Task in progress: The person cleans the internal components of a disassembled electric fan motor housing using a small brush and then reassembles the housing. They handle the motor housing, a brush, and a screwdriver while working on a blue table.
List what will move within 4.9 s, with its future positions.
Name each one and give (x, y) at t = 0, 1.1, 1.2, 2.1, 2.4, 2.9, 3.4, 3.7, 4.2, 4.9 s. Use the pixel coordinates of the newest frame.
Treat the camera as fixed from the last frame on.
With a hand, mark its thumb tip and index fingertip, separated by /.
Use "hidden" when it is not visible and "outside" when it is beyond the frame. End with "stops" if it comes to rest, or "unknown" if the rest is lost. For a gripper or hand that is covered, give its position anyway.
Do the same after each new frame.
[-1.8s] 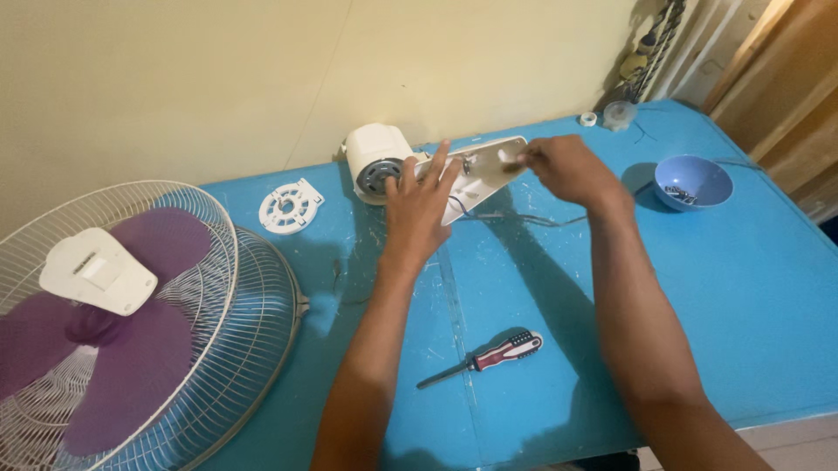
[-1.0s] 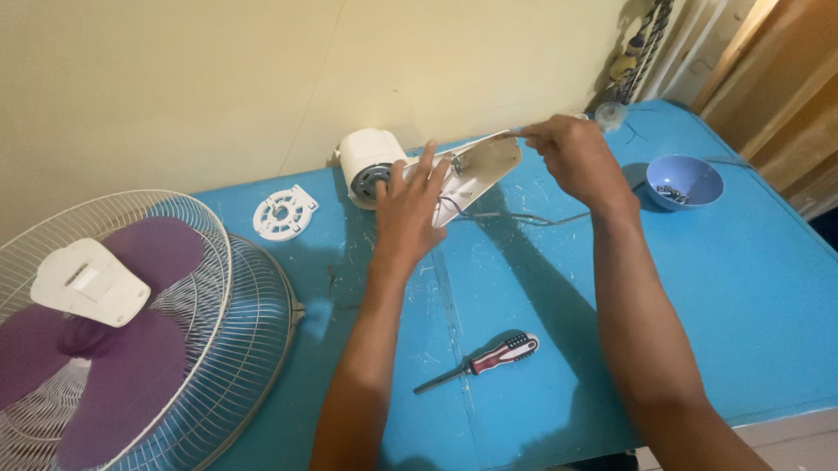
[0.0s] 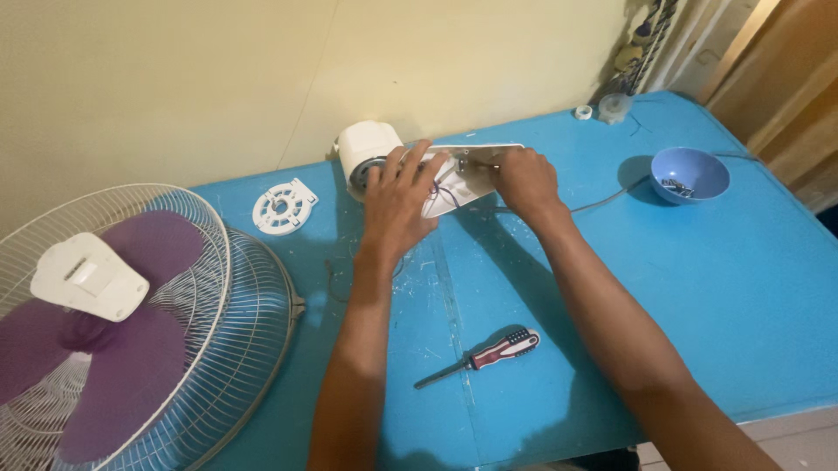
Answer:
small brown brush: (495, 162) (471, 175) (474, 173) (465, 159) (450, 148) (452, 159) (455, 163) (459, 144) (449, 145) (431, 167)
white fan base housing with purple panel: (461, 175) (450, 180) (451, 178) (442, 164) (439, 168) (439, 169) (446, 169) (450, 169) (446, 165) (443, 166)
left hand: (433, 220)/(445, 154) (422, 228)/(428, 158) (423, 226)/(423, 150) (423, 213)/(400, 144) (426, 212)/(404, 138) (425, 218)/(405, 136) (430, 211)/(401, 137) (429, 213)/(401, 136) (429, 207)/(395, 135) (436, 207)/(408, 139)
right hand: (492, 168)/(490, 161) (464, 183)/(470, 183) (471, 181)/(470, 177) (468, 153)/(465, 153) (465, 150)/(461, 144) (464, 155)/(460, 154) (469, 153)/(467, 152) (477, 137)/(476, 136) (469, 150)/(474, 139) (433, 180)/(432, 164)

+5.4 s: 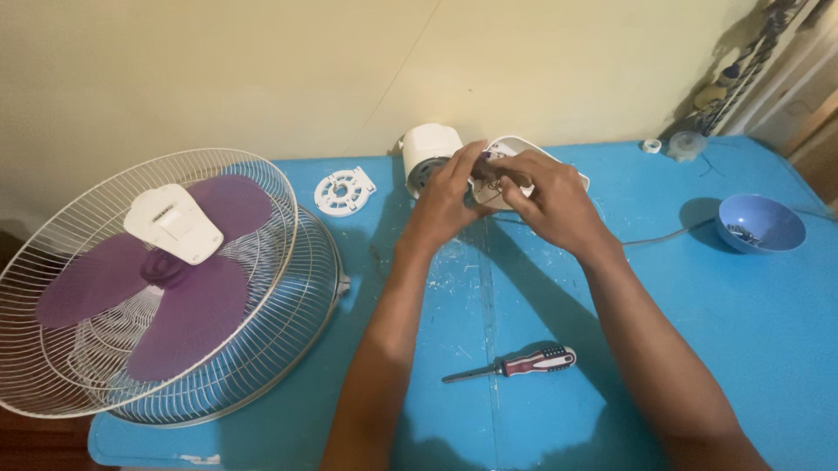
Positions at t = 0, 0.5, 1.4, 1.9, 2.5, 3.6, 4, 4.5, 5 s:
small brown brush: (501, 171) (499, 180) (525, 161) (529, 156) (525, 153) (578, 149) (589, 144) (520, 168) (558, 165)
left hand: (496, 208)/(484, 141) (494, 212)/(485, 142) (492, 213)/(482, 142) (491, 216)/(488, 143) (493, 213)/(486, 142) (494, 213)/(468, 135) (491, 215)/(460, 135) (488, 215)/(458, 136) (483, 218)/(469, 139)
right hand: (505, 186)/(494, 164) (499, 197)/(487, 179) (523, 166)/(510, 151) (542, 171)/(528, 152) (530, 171)/(516, 145) (578, 160)/(563, 140) (591, 156)/(591, 145) (530, 173)/(525, 167) (565, 176)/(558, 167)

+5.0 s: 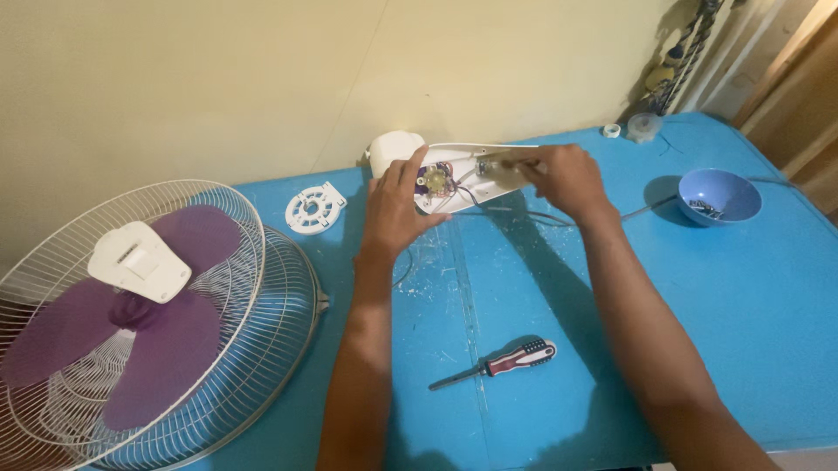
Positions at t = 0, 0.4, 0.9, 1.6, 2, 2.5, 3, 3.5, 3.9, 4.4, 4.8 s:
small brown brush: (516, 162) (508, 178) (506, 179) (493, 186) (500, 181) (488, 171) (486, 160) (483, 156) (447, 201) (474, 195) (465, 204)
right hand: (524, 172)/(516, 165) (519, 185)/(501, 178) (509, 186)/(499, 179) (488, 192)/(486, 188) (498, 187)/(494, 182) (482, 178)/(478, 165) (494, 164)/(486, 155) (505, 155)/(492, 150) (444, 207)/(431, 188) (475, 196)/(469, 191) (464, 205)/(464, 204)

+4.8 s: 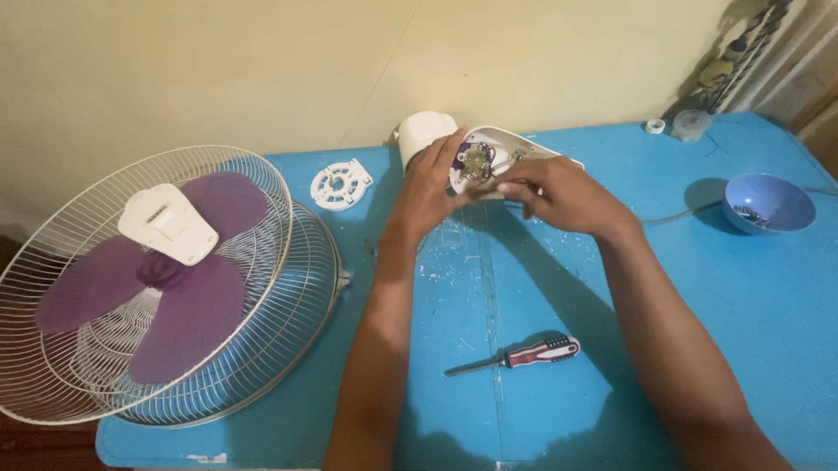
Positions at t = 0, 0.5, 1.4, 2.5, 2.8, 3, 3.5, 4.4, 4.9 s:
small brown brush: (500, 190) (496, 162) (513, 147) (489, 161) (492, 172) (494, 164) (525, 151) (532, 159) (574, 151)
white fan base housing with purple panel: (505, 158) (504, 160) (505, 168) (501, 172) (501, 172) (503, 173) (511, 176) (514, 199) (519, 201)
left hand: (475, 200)/(463, 126) (480, 200)/(470, 126) (475, 207)/(472, 128) (476, 205)/(479, 136) (477, 207)/(478, 140) (476, 209)/(480, 143) (469, 209)/(472, 142) (488, 232)/(470, 186) (475, 211)/(477, 201)
right hand: (500, 191)/(498, 190) (505, 176)/(493, 158) (528, 156)/(516, 144) (493, 175)/(486, 155) (483, 178)/(482, 166) (496, 172)/(495, 162) (534, 160)/(529, 144) (534, 162)/(536, 149) (581, 147)/(578, 141)

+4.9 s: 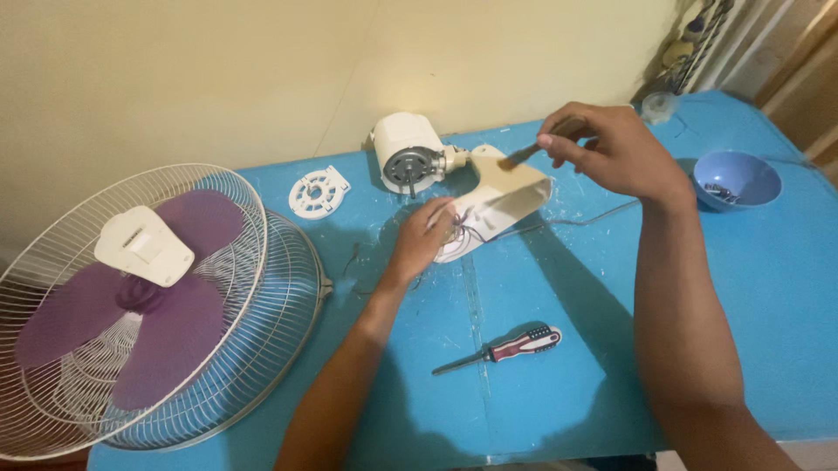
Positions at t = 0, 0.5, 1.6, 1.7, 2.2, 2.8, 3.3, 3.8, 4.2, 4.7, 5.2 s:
small brown brush: (534, 148) (552, 149) (491, 157) (501, 144) (560, 158) (568, 166) (568, 166) hidden hidden hidden hidden
white fan base housing with purple panel: (494, 199) (484, 187) (461, 187) (460, 187) (461, 183) (463, 186) (489, 199) (527, 199) (539, 189) (559, 182) (557, 180)
white fan motor head: (409, 152) (409, 152) (409, 152) (409, 152) (409, 152) (409, 152) (409, 152) (409, 152) (407, 140) (398, 177) (396, 181)
left hand: (451, 212)/(454, 202) (457, 242)/(443, 218) (452, 247)/(440, 224) (451, 247)/(440, 224) (453, 247)/(440, 225) (460, 245)/(443, 228) (494, 247)/(472, 235) (480, 181)/(464, 142) (455, 176)/(453, 118) (457, 209)/(451, 147) (459, 207)/(450, 145)
right hand: (543, 144)/(541, 137) (566, 150)/(555, 139) (511, 155)/(501, 153) (518, 139)/(512, 139) (557, 177)/(562, 170) (471, 192)/(484, 147) (482, 186)/(502, 143) (510, 181)/(516, 141) (518, 178)/(511, 132) (531, 185)/(498, 136) (527, 184)/(483, 147)

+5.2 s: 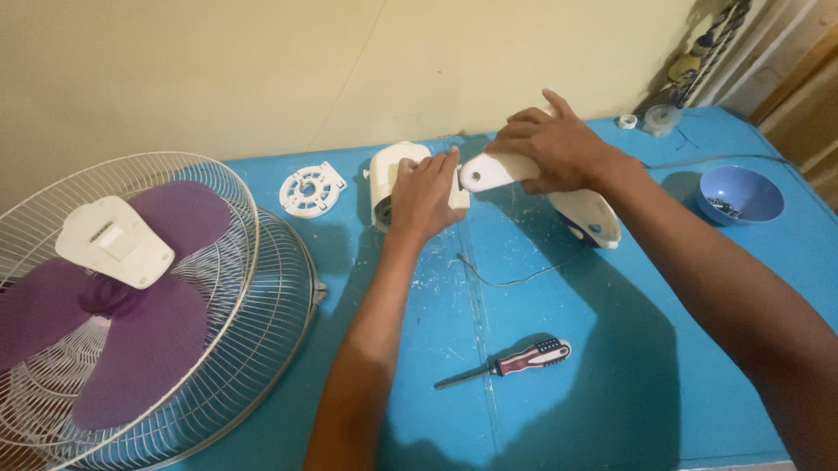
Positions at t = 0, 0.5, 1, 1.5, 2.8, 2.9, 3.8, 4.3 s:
white fan base housing with purple panel: (563, 190) (552, 186) (556, 187) (556, 186) (550, 166) (549, 166) (570, 169) (570, 169)
left hand: (460, 213)/(455, 149) (463, 215)/(462, 154) (462, 212)/(466, 155) (463, 214)/(467, 154) (480, 209)/(468, 158) (478, 214)/(471, 160) (499, 208)/(502, 152) (739, 198)/(749, 182)
right hand: (532, 193)/(489, 153) (518, 192)/(478, 155) (520, 193)/(480, 155) (519, 195)/(479, 157) (551, 194)/(570, 130) (548, 190)/(566, 128) (600, 178)/(599, 131) (794, 187)/(796, 167)

